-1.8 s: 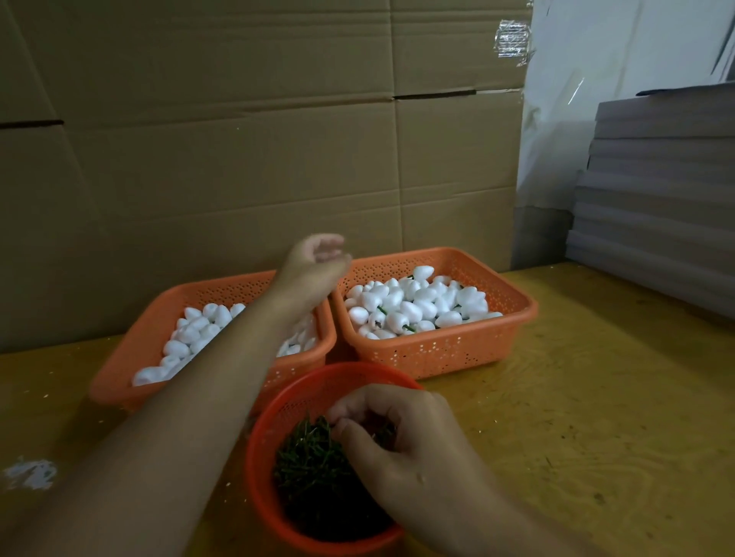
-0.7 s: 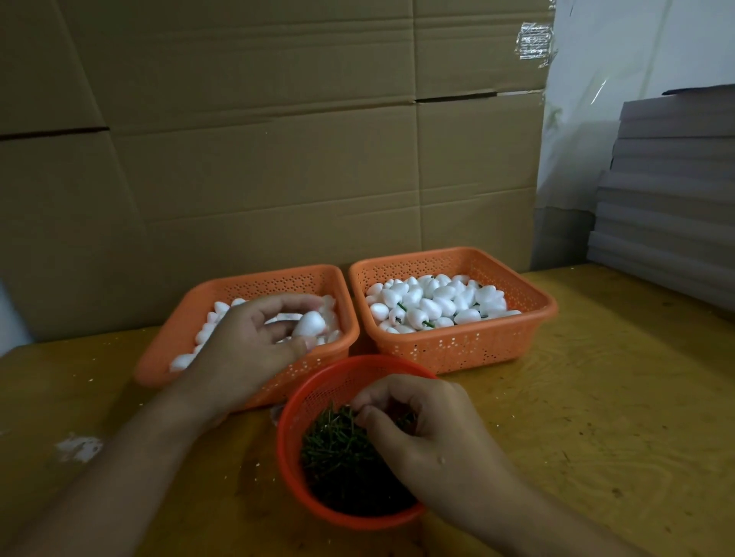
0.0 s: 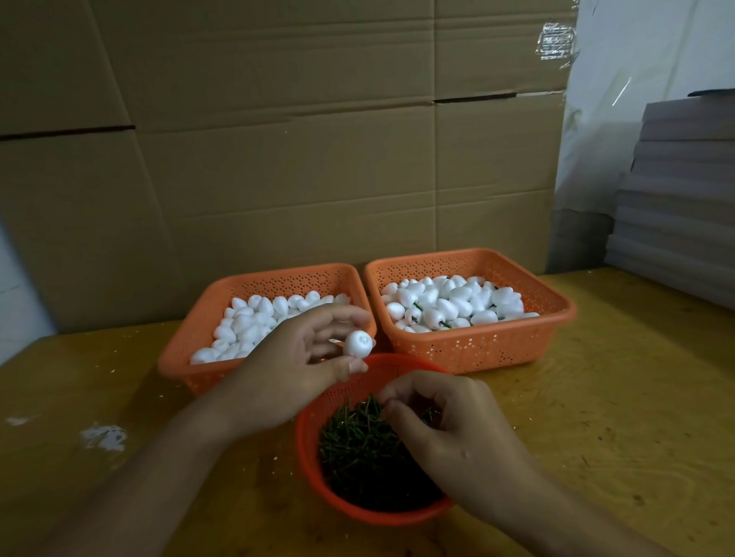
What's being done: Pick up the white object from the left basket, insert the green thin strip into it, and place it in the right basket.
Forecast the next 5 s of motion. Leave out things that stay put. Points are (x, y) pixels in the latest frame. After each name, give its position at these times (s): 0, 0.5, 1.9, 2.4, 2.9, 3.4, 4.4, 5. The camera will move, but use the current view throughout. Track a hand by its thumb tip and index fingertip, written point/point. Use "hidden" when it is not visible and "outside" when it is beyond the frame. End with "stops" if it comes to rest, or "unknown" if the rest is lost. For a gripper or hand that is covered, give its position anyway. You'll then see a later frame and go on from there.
thin green stem: hidden hidden (388, 385) (386, 384) (384, 383) (396, 367) (427, 331) (387, 366)
left hand: (363, 366)/(375, 327) (367, 365)/(372, 333) (370, 350)/(386, 323) (367, 381)/(375, 350) (372, 366)/(375, 332) (370, 365)/(378, 330) (366, 362)/(381, 329) (371, 373)/(377, 336)
right hand: (388, 402)/(375, 413) (393, 410)/(376, 393) (386, 389)/(393, 390) (386, 393)/(405, 418) (395, 387)/(388, 393) (402, 395)/(413, 419) (439, 324)/(424, 334) (400, 367)/(404, 377)

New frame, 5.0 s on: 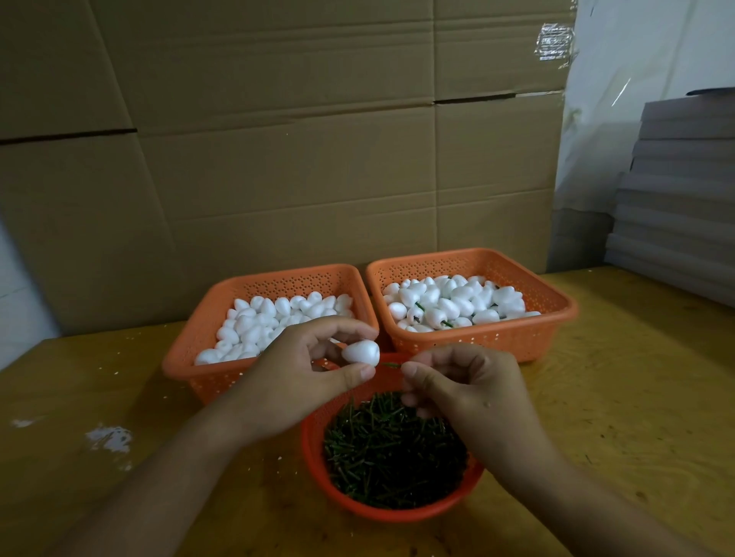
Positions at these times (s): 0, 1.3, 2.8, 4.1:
white foam egg: (362, 354) (373, 369) (403, 356) (398, 345)
left hand: (374, 372)/(380, 336) (388, 391)/(384, 354) (405, 372)/(406, 324) (401, 359)/(403, 328)
right hand: (404, 366)/(407, 376) (399, 372)/(396, 383) (386, 381)/(400, 395) (401, 370)/(389, 395)

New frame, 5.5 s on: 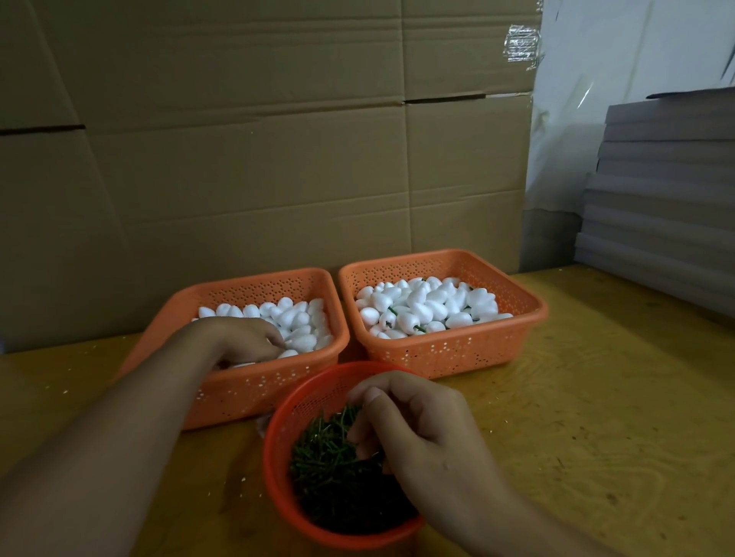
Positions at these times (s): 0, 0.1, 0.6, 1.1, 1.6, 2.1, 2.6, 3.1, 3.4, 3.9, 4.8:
white foam egg: hidden hidden (274, 297) (323, 336) (336, 347) (337, 355) (335, 360) (340, 330) (336, 330) (338, 334) (328, 324)
left hand: (298, 352)/(291, 350) (306, 354)/(295, 351) (281, 296)/(285, 283) (328, 352)/(333, 315) (341, 370)/(349, 336) (348, 382)/(348, 347) (340, 381)/(358, 350) (349, 339)/(357, 326) (328, 303)/(361, 340) (342, 329)/(356, 336) (331, 319)/(350, 328)
right hand: (367, 389)/(344, 394) (369, 388)/(345, 392) (369, 393)/(344, 393) (366, 400)/(341, 398) (368, 410)/(351, 407) (349, 476)/(332, 438) (343, 477)/(330, 437) (343, 471)/(329, 435) (351, 470)/(337, 439) (368, 451)/(343, 441) (359, 447)/(339, 427)

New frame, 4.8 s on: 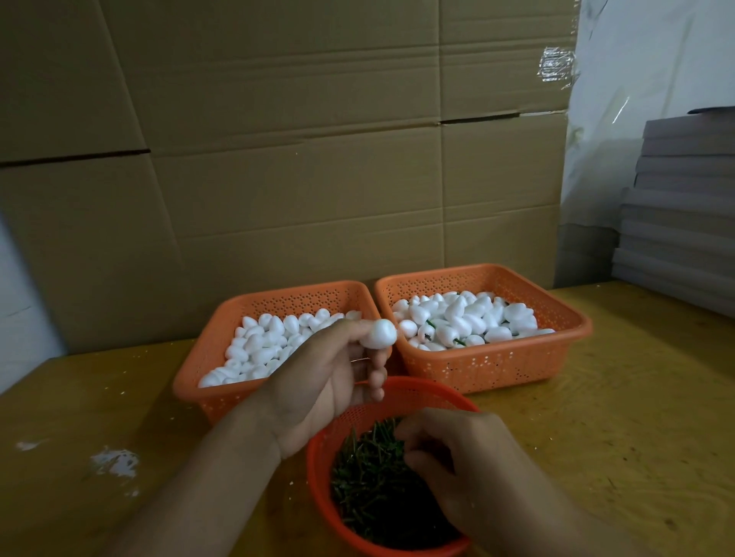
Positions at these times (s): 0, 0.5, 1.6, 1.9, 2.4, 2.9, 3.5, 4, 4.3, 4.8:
white foam egg: (379, 334) (368, 328) (370, 331) (371, 333) (375, 336) (376, 335) (383, 342) (405, 365) stops
thin green stem: hidden hidden hidden hidden hidden hidden (423, 377) (436, 361) (435, 367) (434, 374)
left hand: (383, 329)/(399, 339) (369, 309)/(388, 347) (372, 315)/(395, 350) (371, 315)/(394, 351) (375, 319)/(397, 351) (375, 319)/(399, 351) (389, 329)/(402, 349) (411, 387)/(422, 350) (414, 387)/(425, 350) (420, 388)/(428, 354)
right hand: (407, 456)/(388, 435) (408, 455)/(393, 438) (427, 427)/(405, 444) (425, 396)/(395, 366) (429, 391)/(402, 355) (422, 391)/(420, 405) (437, 378)/(424, 378) (453, 355)/(446, 380) (450, 361)/(441, 378) (439, 370)/(431, 392)

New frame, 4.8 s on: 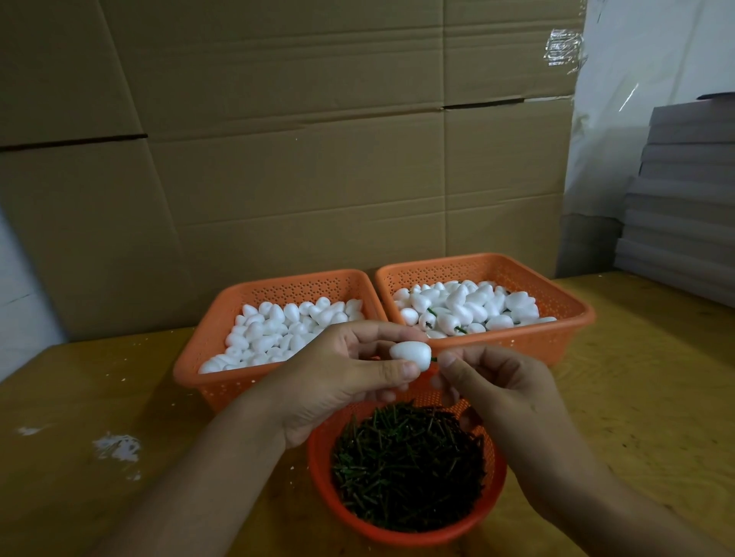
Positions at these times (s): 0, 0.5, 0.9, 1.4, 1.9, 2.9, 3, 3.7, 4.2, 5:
white foam egg: (411, 355) (425, 342) (419, 351) (421, 349) (413, 352) (393, 352) (384, 344) (420, 275) hidden hidden
thin green stem: (435, 359) (446, 351) (438, 363) (436, 361) (435, 360) (417, 359) (409, 347) hidden hidden hidden
left hand: (421, 373)/(430, 340) (420, 359)/(423, 323) (420, 355)/(421, 338) (418, 358)/(418, 334) (414, 348)/(417, 336) (399, 353)/(398, 336) (397, 344)/(395, 331) (388, 264)/(385, 248) (306, 362)/(299, 348) (287, 358)/(303, 352)
right hand: (440, 356)/(433, 378) (442, 360)/(441, 362) (434, 370)/(432, 372) (436, 368)/(437, 374) (441, 364)/(438, 368) (451, 365)/(433, 361) (444, 380)/(426, 367) (437, 406)/(409, 380) (435, 409)/(404, 384) (426, 418)/(395, 397)

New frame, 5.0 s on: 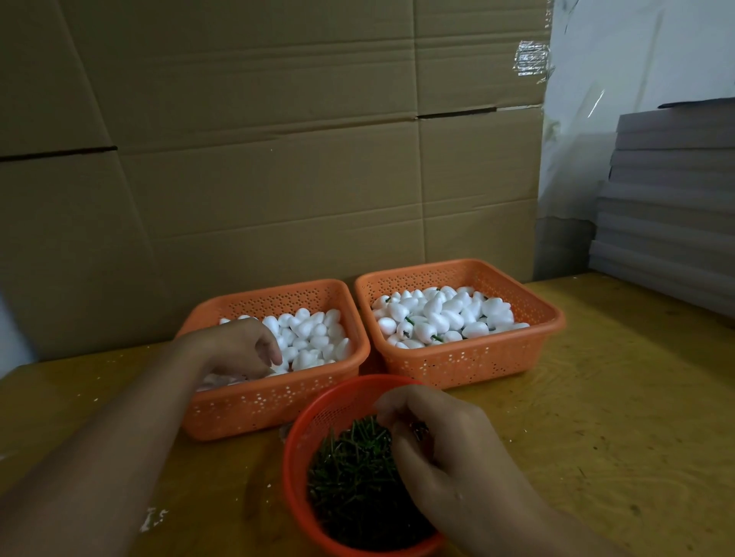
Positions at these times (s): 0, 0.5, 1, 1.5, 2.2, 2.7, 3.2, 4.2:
white foam egg: hidden (270, 320) (286, 341) (310, 342) (337, 349) (354, 370) (353, 363) (354, 364)
left hand: (265, 372)/(281, 365) (287, 322)/(288, 317) (297, 335)/(298, 325) (316, 339)/(320, 325) (344, 354)/(353, 332) (366, 394)/(362, 360) (364, 384)/(370, 352) (358, 380)/(362, 353)
right hand: (397, 433)/(367, 413) (367, 413)/(364, 393) (355, 442)/(343, 427) (374, 427)/(376, 421) (384, 387)/(388, 391) (384, 390)/(387, 393) (382, 392)/(385, 394) (381, 395)/(385, 398)

